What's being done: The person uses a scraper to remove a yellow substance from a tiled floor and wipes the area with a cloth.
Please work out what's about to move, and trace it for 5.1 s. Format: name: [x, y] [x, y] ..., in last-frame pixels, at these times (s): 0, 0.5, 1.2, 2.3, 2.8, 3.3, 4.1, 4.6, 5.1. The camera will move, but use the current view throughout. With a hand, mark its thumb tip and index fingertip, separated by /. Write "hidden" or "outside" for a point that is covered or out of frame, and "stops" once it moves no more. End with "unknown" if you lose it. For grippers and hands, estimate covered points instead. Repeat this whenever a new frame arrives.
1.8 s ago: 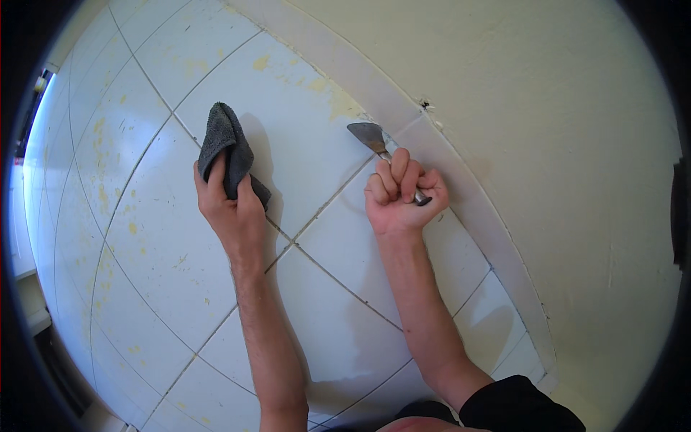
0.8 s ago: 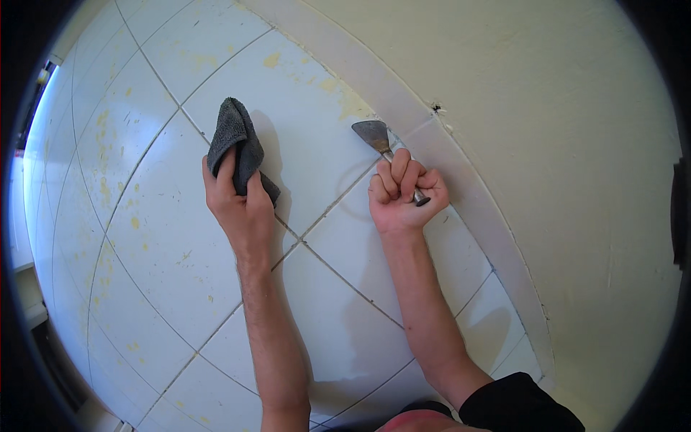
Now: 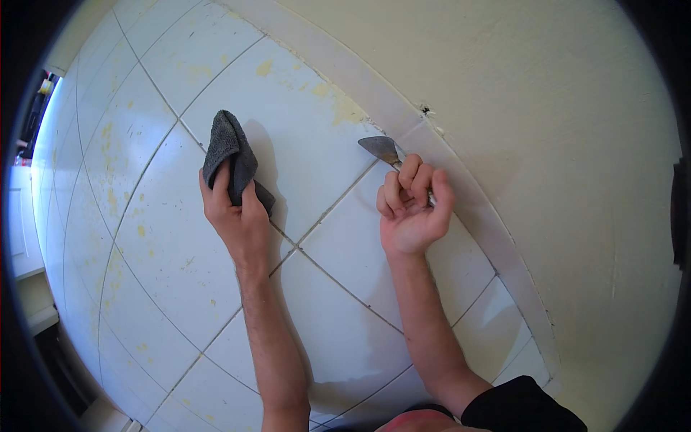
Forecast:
metal scraper: [396, 165] [394, 169] [390, 165] [384, 158] [392, 162] [385, 157] [376, 171] [368, 184] [340, 187]
right hand: [442, 171]/[423, 201] [427, 187]/[419, 205] [422, 187]/[419, 202] [418, 173]/[416, 190] [429, 176]/[424, 195] [424, 168]/[417, 189] [421, 193]/[418, 204] [365, 247]/[367, 224] [345, 256]/[357, 202]

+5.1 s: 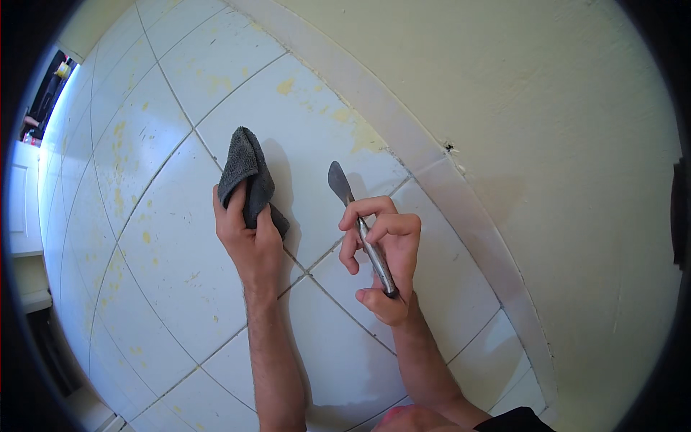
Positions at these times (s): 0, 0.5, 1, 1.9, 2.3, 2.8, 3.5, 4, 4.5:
dark gray cloth: [248, 174] [286, 180] [347, 188] [322, 112] [208, 78] [238, 75] [255, 160] [268, 159] [269, 158]
metal scraper: [357, 218] [421, 241] [433, 239] [419, 231] [406, 227] [408, 230] [424, 216] [413, 206] [409, 199]
left hand: [257, 200]/[248, 173] [284, 223]/[287, 192] [381, 220]/[380, 216] [313, 138]/[319, 131] [211, 93]/[200, 74] [245, 90]/[249, 85] [262, 189]/[254, 161] [272, 188]/[266, 162] [275, 186]/[268, 163]
right hand: [358, 287]/[374, 235] [425, 297]/[431, 268] [424, 292]/[428, 263] [411, 286]/[416, 252] [398, 259]/[411, 235] [408, 261]/[413, 243] [463, 231]/[428, 230] [434, 218]/[418, 227] [423, 207]/[412, 215]

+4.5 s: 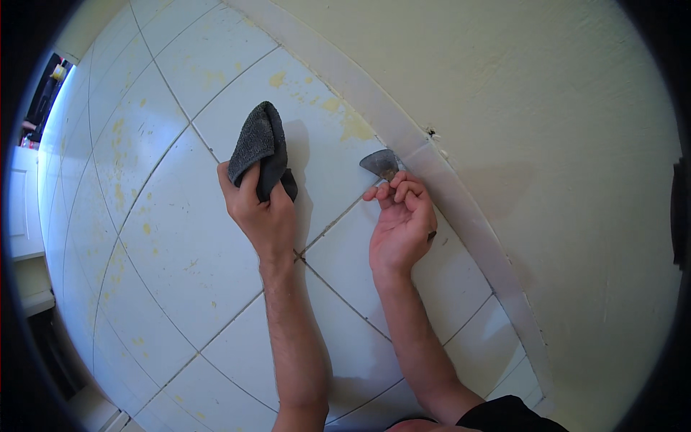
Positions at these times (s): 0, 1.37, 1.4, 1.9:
metal scraper: [396, 185] [392, 174] [392, 174] [362, 194]
right hand: [410, 193]/[400, 200] [412, 177]/[404, 180] [410, 176]/[401, 179] [381, 195]/[352, 188]

